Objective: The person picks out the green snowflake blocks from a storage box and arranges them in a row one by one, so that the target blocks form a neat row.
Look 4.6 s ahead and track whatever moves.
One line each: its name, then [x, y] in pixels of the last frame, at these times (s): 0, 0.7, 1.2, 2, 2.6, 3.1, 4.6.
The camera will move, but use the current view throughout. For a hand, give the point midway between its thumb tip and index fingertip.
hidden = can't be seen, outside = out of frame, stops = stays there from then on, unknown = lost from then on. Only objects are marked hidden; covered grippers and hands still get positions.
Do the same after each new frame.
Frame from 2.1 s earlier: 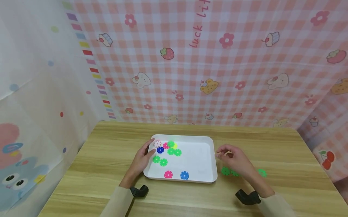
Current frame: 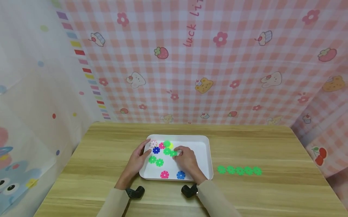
green snowflake block: [174, 154] [174, 155] [173, 154] [183, 156] [202, 155] [233, 154] [266, 170]
right hand: [173, 152] [174, 153] [173, 151] [183, 152] [201, 151] [230, 149] [262, 165]

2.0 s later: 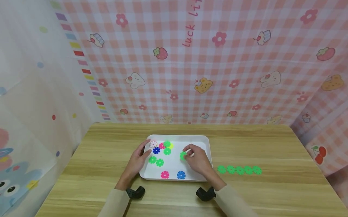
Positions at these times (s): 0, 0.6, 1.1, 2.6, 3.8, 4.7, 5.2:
green snowflake block: [183, 156] [202, 155] [233, 153] [266, 169] stops
right hand: [183, 152] [201, 151] [230, 149] [262, 164] [261, 161] [219, 145] [187, 147]

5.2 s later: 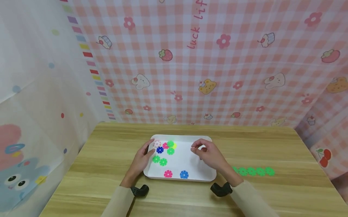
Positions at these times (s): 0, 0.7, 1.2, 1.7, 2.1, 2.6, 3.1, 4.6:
green snowflake block: [163, 162] [163, 162] [163, 162] [163, 162] [164, 163] [163, 164] [162, 165] [194, 153]
right hand: [190, 147] [164, 157] [164, 157] [164, 159] [165, 161] [165, 162] [163, 163] [193, 149]

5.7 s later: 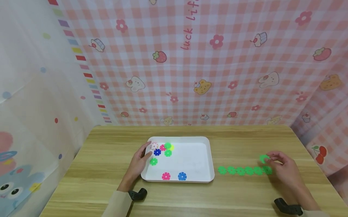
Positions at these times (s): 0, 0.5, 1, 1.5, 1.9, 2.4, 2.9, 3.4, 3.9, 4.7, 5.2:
green snowflake block: [264, 159] [279, 166] [276, 169] stops
right hand: [260, 154] [274, 162] [272, 165] [272, 165] [272, 165] [265, 156] [227, 146] [198, 146] [174, 154] [155, 158] [154, 158]

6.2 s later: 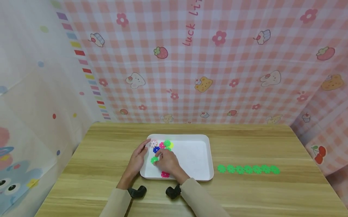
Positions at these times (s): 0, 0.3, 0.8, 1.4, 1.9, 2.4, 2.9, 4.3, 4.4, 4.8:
green snowflake block: [154, 160] [155, 160] [156, 159] [156, 158] [162, 156] [173, 152] [197, 152] [285, 164] [285, 165] [285, 168]
right hand: [155, 159] [155, 158] [156, 156] [157, 155] [162, 152] [173, 149] [196, 149] [278, 160] [279, 160] [280, 163]

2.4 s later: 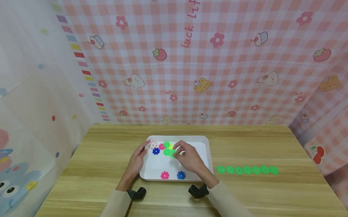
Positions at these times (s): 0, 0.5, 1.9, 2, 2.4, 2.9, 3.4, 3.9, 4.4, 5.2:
green snowflake block: [172, 153] [196, 153] [283, 165] [284, 165] [284, 169] stops
right hand: [173, 150] [195, 150] [277, 160] [278, 161] [279, 163] [278, 163] [279, 164] [277, 158] [248, 145] [203, 138]

